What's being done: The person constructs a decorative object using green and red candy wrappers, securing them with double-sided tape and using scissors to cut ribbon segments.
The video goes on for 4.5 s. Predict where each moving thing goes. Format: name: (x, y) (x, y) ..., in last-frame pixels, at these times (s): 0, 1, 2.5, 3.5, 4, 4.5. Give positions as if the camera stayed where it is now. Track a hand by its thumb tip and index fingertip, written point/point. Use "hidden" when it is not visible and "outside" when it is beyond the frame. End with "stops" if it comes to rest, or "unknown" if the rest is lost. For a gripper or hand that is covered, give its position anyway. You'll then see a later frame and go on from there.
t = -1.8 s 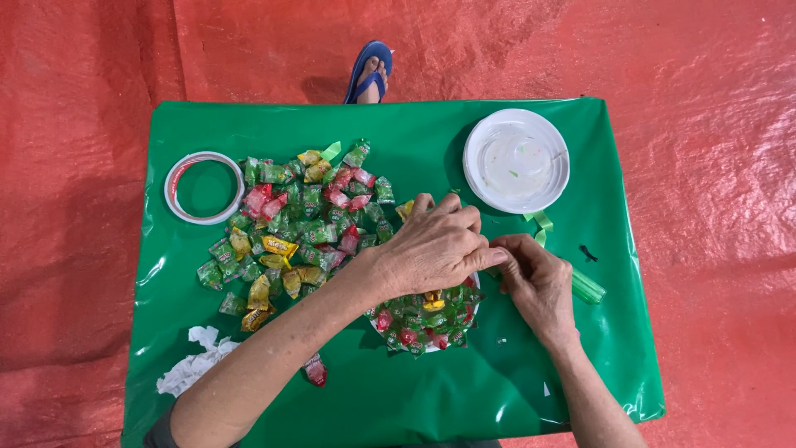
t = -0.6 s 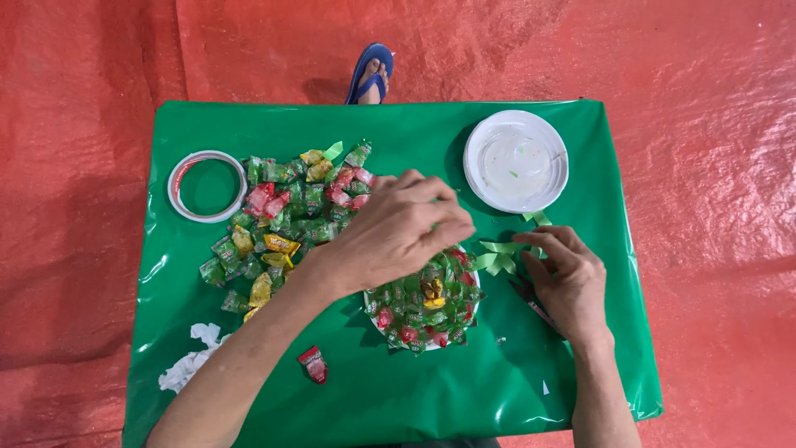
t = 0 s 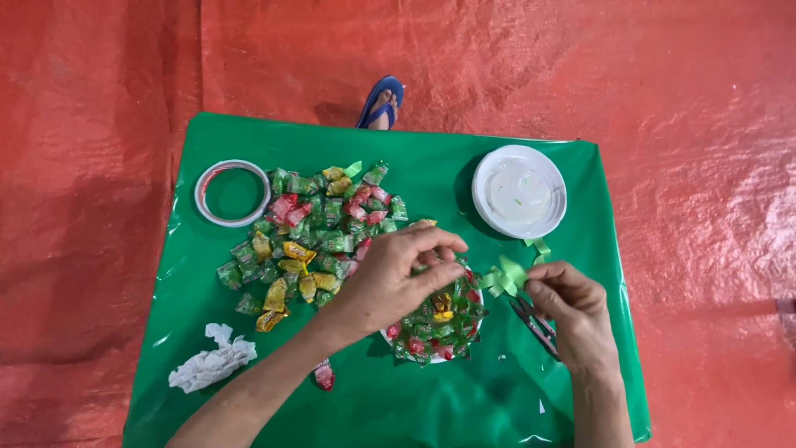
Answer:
light green ribbon piece: (512, 270) (457, 222) (425, 225) (420, 241) stops
left hand: (462, 269)/(465, 252) (430, 221)/(432, 227) (444, 235)/(430, 252) (406, 260)/(402, 263) (401, 264)/(403, 260) (400, 264)/(407, 254)
right hand: (530, 284)/(528, 280) (454, 216)/(458, 202) (430, 225)/(426, 218) (412, 242)/(410, 226) (412, 246)/(410, 237) (412, 244)/(406, 237)

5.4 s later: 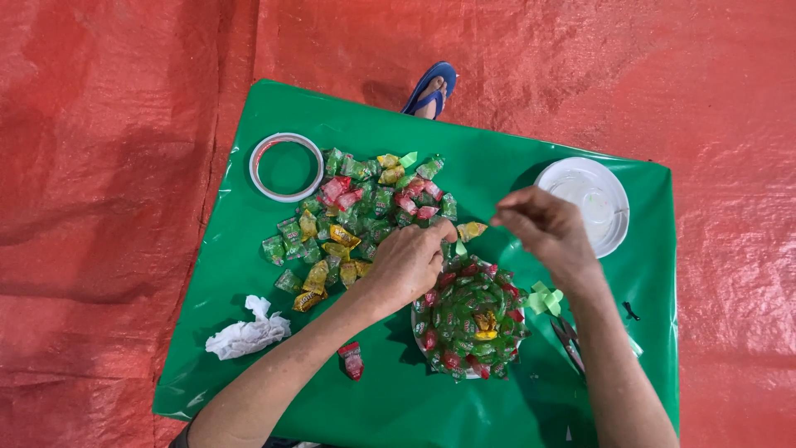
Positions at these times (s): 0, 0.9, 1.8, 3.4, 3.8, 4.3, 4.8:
left hand: (436, 259)/(452, 244) (417, 230)/(431, 211) (422, 209)/(446, 212) (368, 312)/(371, 290) (338, 281)/(348, 264) (420, 288)/(427, 250) (427, 283)/(434, 252)
right hand: (498, 216)/(493, 207) (693, 223)/(685, 216) (714, 234)/(703, 224) (740, 261)/(723, 239) (688, 275)/(686, 268) (594, 380)/(593, 373) (552, 371)/(542, 362)

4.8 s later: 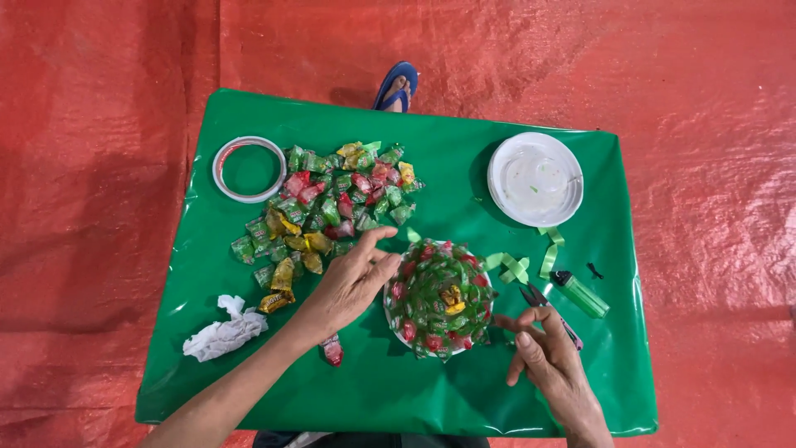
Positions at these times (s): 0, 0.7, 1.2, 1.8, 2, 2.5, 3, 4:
light green ribbon piece: (494, 261) (454, 245) stops
light green ribbon piece: (413, 235) (380, 286) stops
light green ribbon piece: (516, 270) (512, 274) (514, 278) (506, 285) (502, 289) (499, 291) (516, 283) hidden
left hand: (394, 261)/(400, 233) (357, 295)/(356, 257) (377, 262)/(383, 236) (365, 241)/(372, 230) (365, 242)/(373, 231) (366, 245)/(372, 233) (524, 297)/(502, 287) (525, 292)/(474, 290)
right hand: (523, 332)/(514, 326) (520, 274)/(526, 256) (529, 276)/(530, 267) (516, 283)/(513, 286) (512, 285)/(509, 290) (511, 288)/(507, 293) (518, 281)/(516, 288) (498, 295)/(497, 293)

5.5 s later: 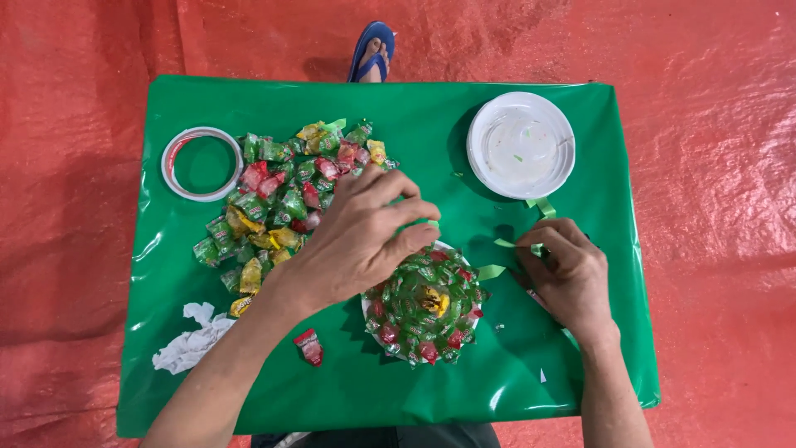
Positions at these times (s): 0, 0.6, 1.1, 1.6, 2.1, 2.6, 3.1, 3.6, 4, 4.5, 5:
light green ribbon piece: (510, 244) (517, 315) (499, 341) (487, 336) (481, 337) (479, 334) (479, 335) (481, 339) (478, 338) (476, 342) (471, 350)
left hand: (437, 236)/(434, 226) (418, 394)/(433, 372) (469, 400)/(479, 351) (466, 395)/(473, 344) (465, 394)/(472, 342) (462, 391)/(471, 342) (462, 391)/(470, 343) (464, 390)/(471, 344) (465, 392)/(469, 346) (417, 374)/(400, 327) (319, 332)/(306, 297)
right hand: (520, 252)/(516, 248) (538, 326)/(538, 314) (516, 351)/(519, 344) (502, 347)/(505, 339) (494, 342)/(494, 337) (494, 336)/(494, 334) (493, 338)/(486, 335) (497, 331)/(491, 329) (483, 339)/(490, 330) (475, 346)/(485, 340) (481, 347)/(485, 341)

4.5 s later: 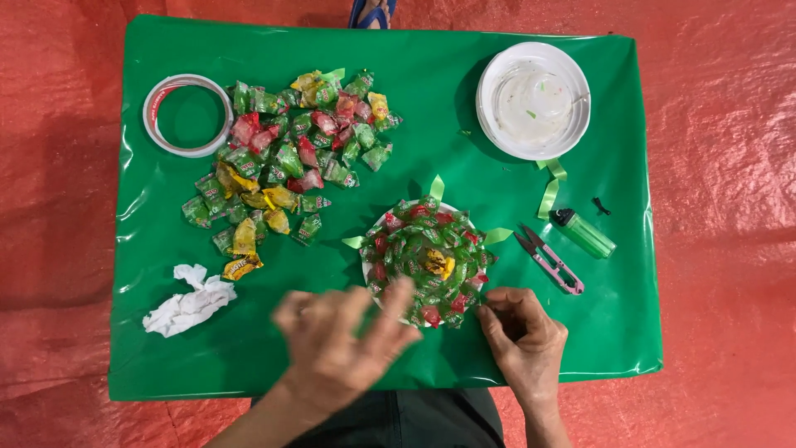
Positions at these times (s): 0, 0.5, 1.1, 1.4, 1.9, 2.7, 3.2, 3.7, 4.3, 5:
light green ribbon piece: (480, 304) (475, 312) (474, 318) stops
light green ribbon piece: (549, 198) (549, 198) (549, 198) (549, 198) (549, 198) (549, 198) (549, 198) (549, 198) (559, 192) (586, 240)
left hand: (421, 334)/(404, 286) (318, 291)/(303, 254) (294, 283)/(282, 248) (298, 282)/(286, 248) (305, 281)/(292, 248) (300, 282)/(288, 249) (290, 288)/(282, 253) (295, 292)/(287, 256) (304, 289)/(297, 256) (328, 292)/(321, 262)
right hand: (479, 309)/(488, 303) (484, 309)/(489, 304) (481, 317)/(491, 311) (480, 317)/(490, 308) (474, 312)/(491, 309) (506, 298)/(496, 297) (578, 215)/(588, 202) (546, 198)/(558, 197) (536, 204)/(565, 176) (593, 240)/(597, 236)

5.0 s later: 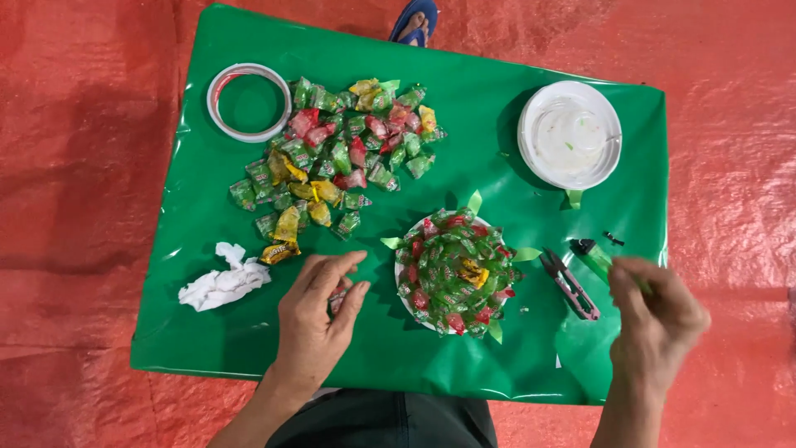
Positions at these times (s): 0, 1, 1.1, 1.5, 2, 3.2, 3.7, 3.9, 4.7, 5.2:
light green ribbon piece: (474, 203) (459, 206) (456, 207) (440, 218) stops
light green ribbon piece: (391, 241) (391, 267) (387, 271) (390, 300) stops
light green ribbon piece: (526, 254) (522, 244) (520, 244) (509, 233) stops
light green ribbon piece: (495, 331) (511, 326) (511, 325) (524, 313) stops
light green ribbon piece: (612, 268) (548, 371) (532, 364) (516, 364) (476, 373) (462, 362) (463, 362) (462, 362) (459, 358) (456, 357)
left hand: (364, 286)/(362, 256) (399, 303)/(389, 277) (400, 314)/(388, 303) (417, 370)/(407, 365) (458, 363)/(449, 343) (458, 350)/(441, 346) (460, 344)/(439, 342) (461, 342)/(438, 343) (463, 343)/(436, 344) (449, 350)/(440, 343)
right hand: (619, 268)/(623, 265) (540, 385)/(543, 370) (535, 382)/(549, 373) (519, 390)/(524, 381) (480, 400)/(497, 396) (471, 363)/(495, 373) (470, 364)/(495, 372) (467, 360)/(495, 370) (468, 348)/(492, 361) (505, 364)/(520, 377)

